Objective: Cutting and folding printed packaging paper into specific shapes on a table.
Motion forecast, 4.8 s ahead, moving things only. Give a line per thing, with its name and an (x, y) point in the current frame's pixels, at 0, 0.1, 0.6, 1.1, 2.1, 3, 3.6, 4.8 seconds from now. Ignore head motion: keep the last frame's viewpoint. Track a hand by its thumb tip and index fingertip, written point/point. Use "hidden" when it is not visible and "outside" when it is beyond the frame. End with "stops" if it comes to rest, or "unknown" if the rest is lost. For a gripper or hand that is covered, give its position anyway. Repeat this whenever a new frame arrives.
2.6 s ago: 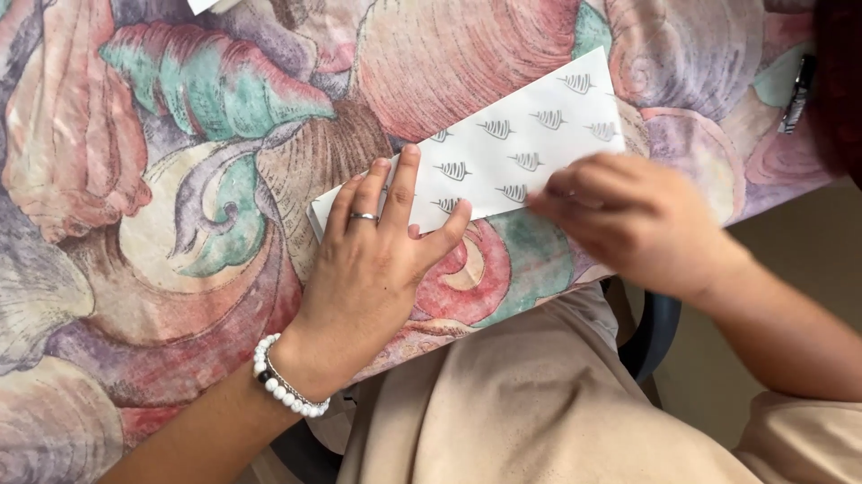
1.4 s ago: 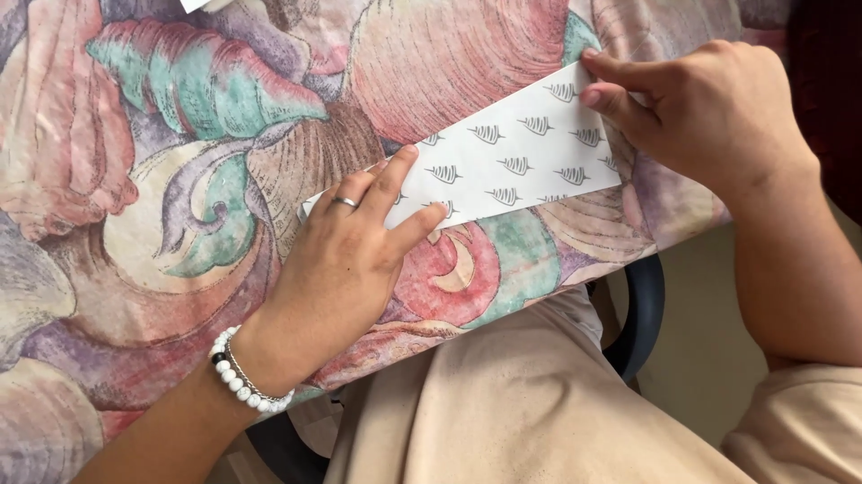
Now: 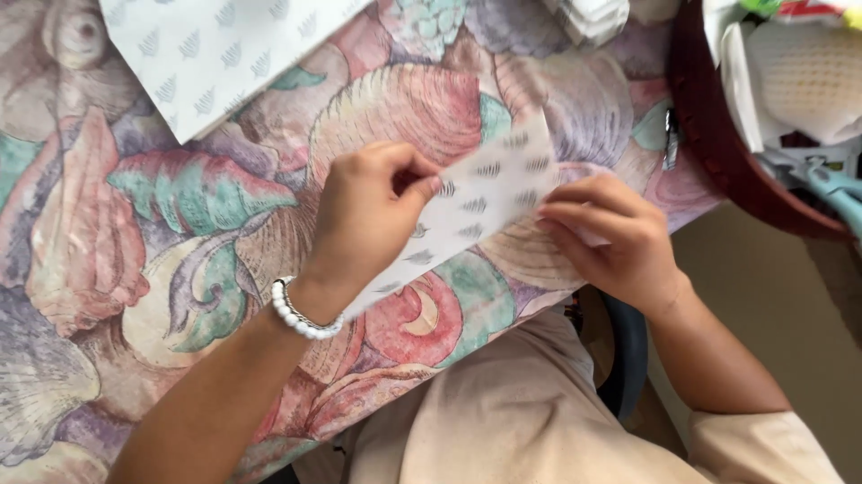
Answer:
folded leaf-print paper sleeve: (465, 208) (447, 125) (441, 13) outside stops
leaf-print paper sheet with logo: (236, 40) (236, 40) (236, 40) (236, 40) (188, 14) (183, 19) (195, 21) (63, 112)
left hand: (437, 181)/(442, 181) (400, 124)/(403, 125) (347, 30)/(332, 26) (45, 98)/(2, 75) (210, 107)/(209, 92) (189, 105)/(177, 104) (188, 93)/(65, 73) outside
right hand: (544, 222)/(542, 215) (556, 175)/(571, 105) outside unknown

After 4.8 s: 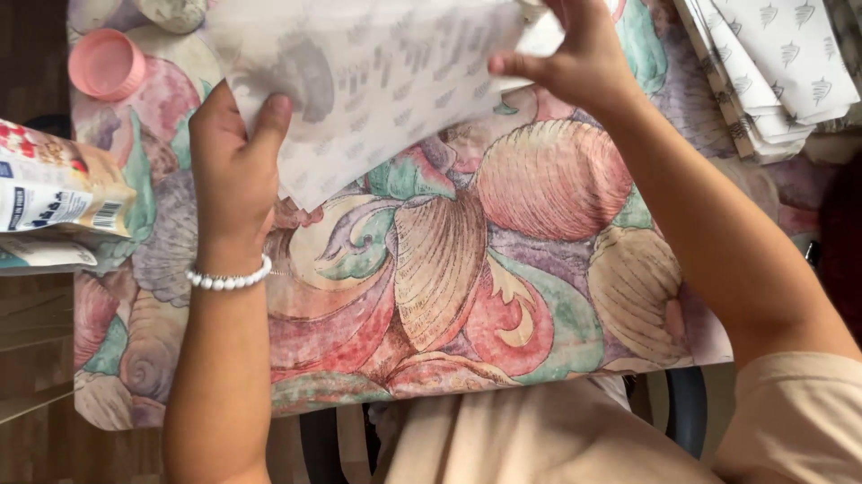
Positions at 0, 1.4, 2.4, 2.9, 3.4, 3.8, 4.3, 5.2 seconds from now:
leaf-print paper sheet with logo: (384, 81) (426, 120) (416, 121) (411, 116) (410, 126) (406, 128) (497, 296) (486, 274)
left hand: (285, 93)/(278, 86) (311, 163)/(272, 136) (305, 162)/(267, 141) (308, 160)/(271, 138) (307, 164)/(300, 142) (307, 169)/(307, 148) (361, 260)/(347, 196) (392, 197)/(395, 202)
right hand: (495, 87)/outside (532, 130)/(588, 48) (535, 142)/(566, 65) (549, 123)/(596, 45) (449, 73)/(450, 61) (446, 75)/(453, 78) (488, 213)/(481, 216) (485, 198)/(484, 201)

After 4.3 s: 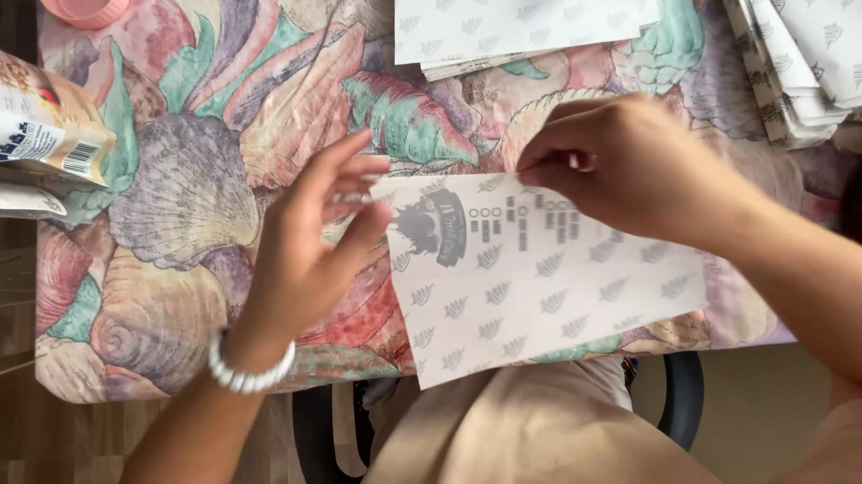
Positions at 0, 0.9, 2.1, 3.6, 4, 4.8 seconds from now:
leaf-print paper sheet with logo: (532, 262) (507, 246) (494, 241) (509, 248) (506, 250) (512, 246)
left hand: (391, 211)/(374, 141) (408, 158)/(412, 164) (411, 164)/(422, 162) (422, 203)/(451, 162) (416, 208)/(469, 168) (441, 205)/(486, 164)
right hand: (529, 171)/(520, 174) (510, 164)/(508, 168) (507, 177)/(465, 162) (602, 170)/(536, 155) (590, 175)/(522, 164) (614, 178)/(561, 165)

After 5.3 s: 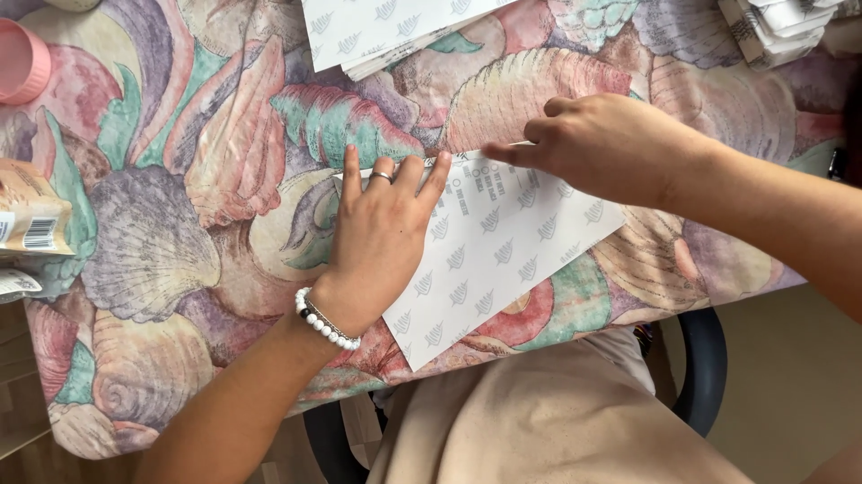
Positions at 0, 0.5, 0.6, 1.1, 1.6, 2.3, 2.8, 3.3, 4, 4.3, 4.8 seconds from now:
leaf-print paper sheet with logo: (478, 235) (479, 236) (477, 238) (481, 238) (476, 238) (478, 235) (486, 238) (539, 84) (601, 194) (562, 184) (558, 171)
left hand: (410, 203)/(445, 155) (423, 191)/(464, 146) (423, 193)/(463, 149) (436, 197)/(466, 150) (406, 208)/(431, 167) (410, 201)/(448, 162) (532, 179)/(529, 125) (460, 65)/(454, 67) (395, 226)/(392, 169) (415, 188)/(411, 172) (414, 191)/(414, 184)
right hand: (561, 140)/(485, 145) (557, 152)/(530, 147) (558, 150)/(536, 148) (559, 144)/(511, 128) (561, 176)/(534, 164) (599, 158)/(550, 147) (709, 176)/(672, 140) (602, 145)/outside (563, 127)/(507, 113) (540, 132)/(534, 136) (510, 282)/(499, 264)

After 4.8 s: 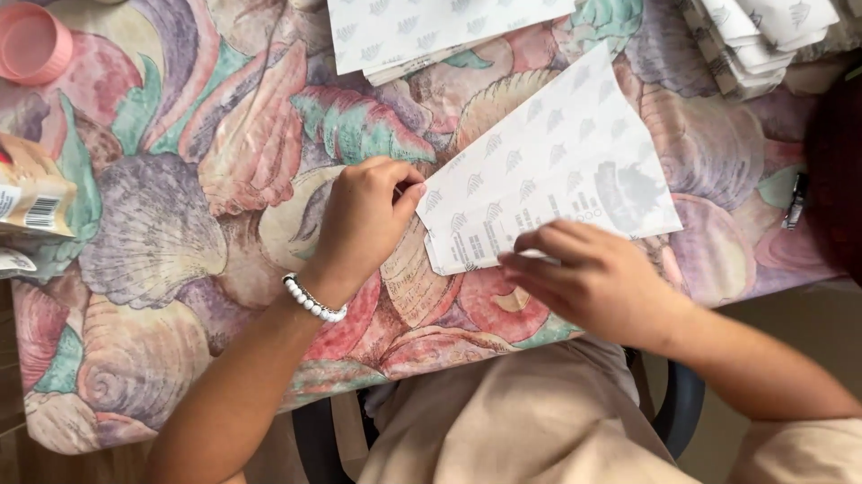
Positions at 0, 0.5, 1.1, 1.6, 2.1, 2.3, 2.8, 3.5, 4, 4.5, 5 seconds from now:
leaf-print paper sheet with logo: (559, 175) (576, 192) (591, 207) (579, 209) (570, 216) (573, 218) (576, 215) (578, 209) (584, 208) (584, 210) (586, 193)
left hand: (422, 190)/(422, 184) (434, 232)/(444, 226) (461, 269)/(460, 261) (465, 269)/(465, 263) (451, 265)/(466, 262) (452, 266)/(466, 264) (455, 267)/(471, 265) (464, 267)/(473, 266) (460, 262)/(476, 259) (443, 273)/(465, 270) (444, 276)/(462, 271)
right hand: (513, 274)/(503, 258) (512, 284)/(516, 273) (531, 295)/(517, 279) (530, 252)/(529, 255) (599, 247)/(573, 241) (598, 248)/(576, 242) (595, 251)/(579, 242) (581, 251)/(562, 243) (601, 246)/(601, 234) (591, 250)/(588, 229) (489, 249)/(479, 205)

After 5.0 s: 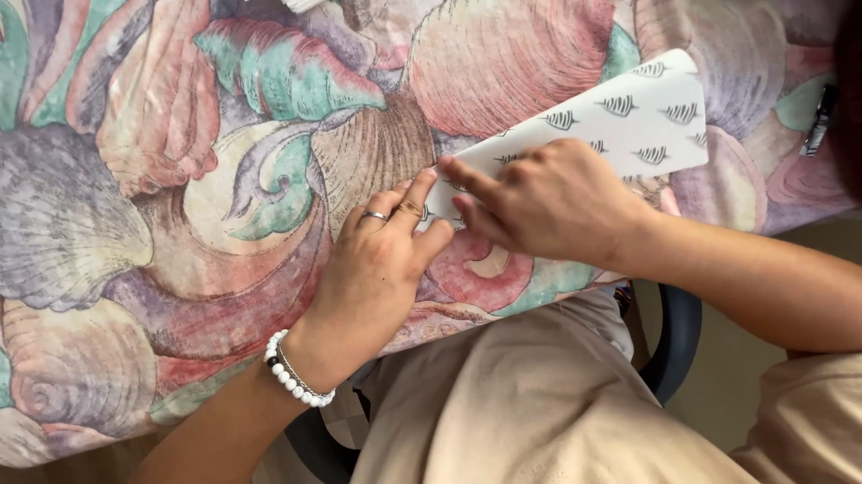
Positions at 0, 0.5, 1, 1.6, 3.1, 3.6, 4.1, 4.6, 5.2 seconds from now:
leaf-print paper sheet with logo: (572, 132) (556, 149) (558, 149) (565, 132) (563, 136) (561, 142) (570, 139) (591, 55) outside
left hand: (411, 244)/(432, 237) (400, 245)/(480, 214) (420, 243)/(482, 221) (415, 244)/(477, 224) (402, 247)/(444, 207) (454, 215)/(460, 166) (524, 142)/(512, 125) (544, 80)/(504, 76) outside
right hand: (460, 209)/(446, 156) (664, 47)/(685, 73) (592, 198)/(600, 181) (498, 206)/(477, 145) (487, 198)/(473, 135) (641, 74)/(658, 30) (696, 120)/(721, 72) (762, 1)/outside outside

